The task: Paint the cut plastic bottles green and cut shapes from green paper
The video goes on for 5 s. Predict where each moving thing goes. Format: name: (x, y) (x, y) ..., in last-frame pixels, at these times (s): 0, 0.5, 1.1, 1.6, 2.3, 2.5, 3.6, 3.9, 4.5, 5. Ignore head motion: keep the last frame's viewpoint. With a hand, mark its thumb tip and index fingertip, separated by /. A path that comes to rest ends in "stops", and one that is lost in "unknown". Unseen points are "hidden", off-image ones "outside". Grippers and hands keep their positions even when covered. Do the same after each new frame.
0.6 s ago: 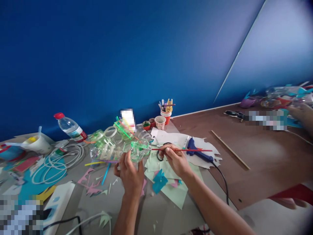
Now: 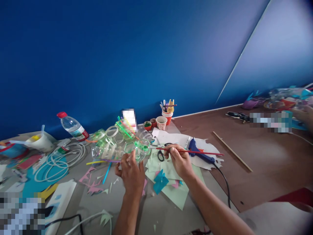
cut clear bottle top with white cap and green paint: (139, 152) (139, 153) (138, 152) (128, 150) (135, 146) (137, 145) (135, 144) (138, 144) (129, 144) (133, 144)
long red paintbrush: (185, 151) (193, 159) (191, 161) (183, 153) (182, 152) (183, 153) (183, 151) (186, 154) (185, 152) (183, 152)
left hand: (139, 160)/(134, 151) (139, 160)/(137, 151) (139, 159)/(132, 151) (129, 155)/(129, 151) (133, 157)/(137, 155) (136, 157)/(139, 155) (133, 156)/(138, 157) (134, 156)/(137, 155) (128, 153)/(133, 154) (132, 155)/(134, 155)
right hand: (171, 148)/(166, 149) (170, 153)/(163, 155) (169, 155)/(162, 158) (173, 152)/(167, 154) (174, 151)/(169, 153) (173, 151)/(167, 152) (170, 149)/(164, 149) (169, 151)/(164, 152) (170, 149)/(165, 150) (171, 151)/(165, 151)

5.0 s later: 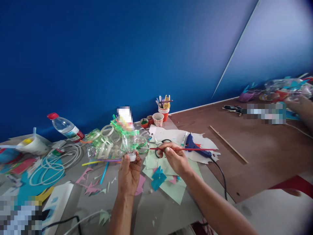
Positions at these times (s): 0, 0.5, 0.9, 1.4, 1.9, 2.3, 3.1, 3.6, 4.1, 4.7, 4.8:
cut clear bottle top with white cap and green paint: (129, 143) (129, 143) (130, 143) (130, 143) (130, 145) (129, 145) (132, 143) (134, 143) stops
left hand: (128, 154)/(131, 154) (127, 154)/(132, 153) (128, 156)/(130, 154) (133, 156)/(126, 155) (133, 155)/(125, 157) (135, 156)/(125, 160) (138, 159)/(134, 156) (139, 159)/(138, 156) (138, 160)/(140, 156) (139, 162)/(143, 157) (138, 161)/(140, 156)
right hand: (167, 148)/(161, 149) (165, 147)/(159, 147) (167, 148)/(162, 149) (165, 148)/(159, 149) (164, 147)/(159, 147) (163, 147)/(159, 148) (164, 150)/(158, 150) (165, 147)/(160, 149) (165, 146)/(160, 148) (169, 145)/(164, 147) (172, 143)/(167, 144)

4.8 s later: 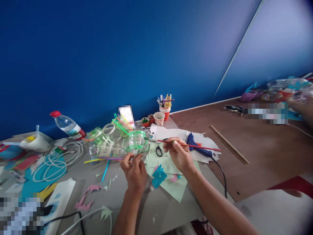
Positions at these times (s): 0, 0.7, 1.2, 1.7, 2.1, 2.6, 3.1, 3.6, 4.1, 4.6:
cut clear bottle top with white cap and green paint: (136, 142) (133, 141) (133, 141) (133, 142) (133, 142) (134, 143) (134, 142) (136, 142) (125, 139) (120, 141)
long red paintbrush: (184, 145) (182, 144) (179, 148) (177, 150) (176, 149) (173, 149) (179, 148) (179, 145) (178, 142) (179, 141)
left hand: (139, 159)/(141, 154) (138, 154)/(128, 152) (138, 153)/(129, 154) (140, 156)/(131, 156) (141, 156)/(132, 156) (139, 156)/(135, 156) (139, 157)/(138, 154) (138, 155)/(130, 154) (128, 152)/(123, 151) (117, 153)/(122, 152)
right hand: (174, 142)/(168, 143) (174, 141)/(170, 141) (168, 148)/(163, 148) (163, 150)/(158, 150) (164, 149)/(158, 149) (164, 149)/(159, 149) (166, 147)/(160, 149) (169, 144)/(165, 146) (173, 140)/(168, 140) (171, 137)/(168, 136)

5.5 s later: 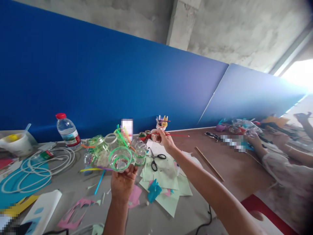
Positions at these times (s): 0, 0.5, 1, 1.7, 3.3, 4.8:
cut clear bottle top with white cap and green paint: (121, 160) (121, 162) (123, 165) (125, 165) (124, 162) (137, 160)
long red paintbrush: (157, 133) (153, 130) (151, 127) hidden (159, 135) hidden
left hand: (118, 162)/(122, 169) (120, 162)/(123, 168) (123, 163)/(124, 171) (127, 164)/(126, 169) (125, 162)/(126, 172) (132, 162)/(135, 164)
right hand: (159, 128)/(154, 134) (148, 126)/(146, 132) (146, 127)/(145, 133) unknown

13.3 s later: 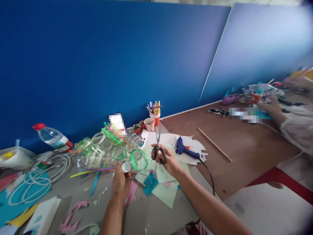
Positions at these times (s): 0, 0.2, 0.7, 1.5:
black-handled scissors: (158, 146) (156, 150) (150, 161) (148, 161)
right hand: (158, 152)/(152, 147) (155, 156)/(149, 151) (148, 167)/(144, 162) (148, 170)/(147, 167)

